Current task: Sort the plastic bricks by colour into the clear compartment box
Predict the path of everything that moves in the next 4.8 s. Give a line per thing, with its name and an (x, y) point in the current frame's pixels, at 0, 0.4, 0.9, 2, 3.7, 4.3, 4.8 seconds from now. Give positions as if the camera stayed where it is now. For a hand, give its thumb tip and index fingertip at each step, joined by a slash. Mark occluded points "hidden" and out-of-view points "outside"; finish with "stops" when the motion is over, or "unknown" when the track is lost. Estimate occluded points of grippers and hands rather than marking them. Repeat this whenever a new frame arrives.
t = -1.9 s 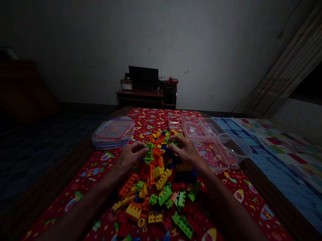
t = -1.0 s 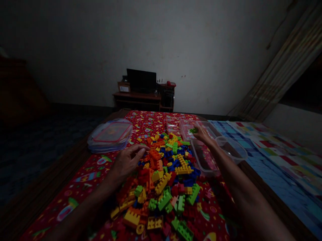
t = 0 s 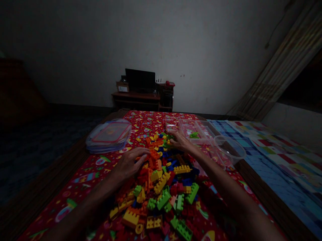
small green brick: hidden (166, 142) (187, 128) hidden hidden hidden hidden
left hand: (147, 155)/(150, 156) (146, 156)/(151, 156) (147, 156)/(151, 157) (147, 157)/(151, 157) (148, 158)/(151, 158) (154, 165)/(158, 155) (153, 145)/(154, 139)
right hand: (171, 141)/(167, 135) (165, 149)/(165, 145) (183, 131)/(185, 131) (180, 132)/(178, 135) (209, 128)/(208, 126) (173, 145)/(170, 140) (173, 148)/(166, 141)

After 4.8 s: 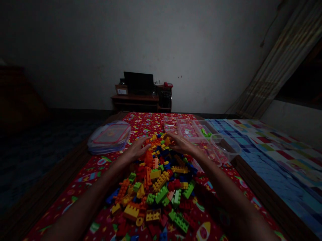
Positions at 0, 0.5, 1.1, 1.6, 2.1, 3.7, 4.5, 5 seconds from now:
yellow brick: hidden hidden hidden (172, 153) (168, 154) hidden (186, 134) (186, 134)
left hand: (152, 144)/(152, 139) (154, 145)/(154, 144) (167, 180)/(165, 172) (163, 152)/(164, 144) (163, 151)/(162, 142) (159, 147)/(163, 143) (155, 154)/(156, 149) (154, 154)/(157, 152)
right hand: (171, 146)/(163, 140) (181, 142)/(181, 145) (178, 158)/(173, 149) (176, 158)/(170, 153) (167, 161)/(172, 157) unknown

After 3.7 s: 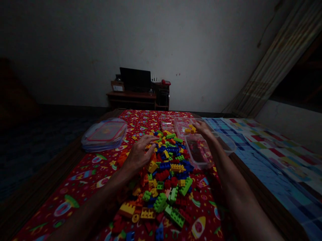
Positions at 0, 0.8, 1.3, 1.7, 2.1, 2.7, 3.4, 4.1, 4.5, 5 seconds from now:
small yellow brick: hidden hidden hidden (175, 151) (190, 130) hidden hidden hidden hidden hidden
blue brick: hidden hidden hidden hidden hidden hidden hidden (177, 140) (190, 134) (211, 130)
left hand: (155, 144)/(160, 141) (151, 151)/(153, 146) (151, 152)/(154, 149) (152, 152)/(154, 150) (152, 153)/(154, 150) (147, 143)/(148, 142) (150, 146)/(147, 145) stops

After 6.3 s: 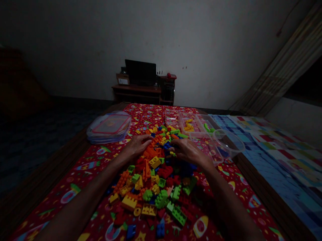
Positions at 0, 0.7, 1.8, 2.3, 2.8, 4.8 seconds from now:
left hand: (152, 141)/(154, 141) (152, 141)/(154, 141) (154, 141)/(155, 142) (155, 143)/(155, 141) (155, 144)/(155, 136) (151, 149)/(152, 146)
right hand: (172, 149)/(171, 149) (223, 131)/(225, 130) (175, 147)/(171, 145) (222, 128)/(220, 126) (226, 130)/(223, 129) (179, 118)/(180, 123)

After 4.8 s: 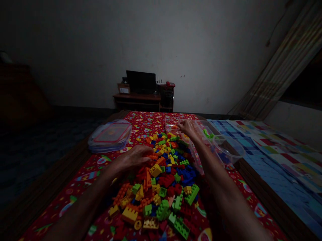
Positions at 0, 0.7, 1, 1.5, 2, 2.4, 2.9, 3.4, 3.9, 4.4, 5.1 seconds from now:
orange brick: hidden hidden hidden hidden hidden (159, 147) (171, 124) stops
orange brick: hidden hidden hidden hidden hidden hidden (157, 151) (160, 150) (173, 139) (178, 133) hidden
left hand: (152, 157)/(153, 154) (153, 161)/(158, 152) (153, 156)/(158, 148) (154, 153)/(157, 147) (152, 146)/(155, 144) (153, 149)/(154, 143) (156, 151)/(153, 151) (159, 147)/(160, 141) outside (178, 188)/(184, 186) (140, 200)/(152, 177)
right hand: (179, 125)/(180, 130) (175, 145)/(174, 145) (172, 146)/(174, 145) (172, 148)/(171, 145) (173, 146)/(170, 143) (163, 144)/(159, 141) (173, 123)/(172, 125) (161, 151)/(163, 155) (175, 141)/(177, 147) (181, 135)/(181, 140) (175, 122)/(175, 122)

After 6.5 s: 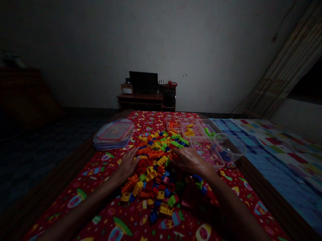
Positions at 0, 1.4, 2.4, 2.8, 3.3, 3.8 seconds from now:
long orange brick: hidden (159, 156) (159, 156) (159, 156) (161, 151) (174, 143)
left hand: (138, 157)/(139, 148) (158, 142)/(156, 142) (158, 155)/(157, 155) (157, 158)/(156, 157) (158, 155)/(160, 150) (155, 154)/(159, 147)
right hand: (174, 160)/(174, 159) (175, 118)/(177, 122) (178, 121)/(178, 124) (163, 145)/(166, 148) (167, 156)/(164, 149) (178, 138)/(180, 146)

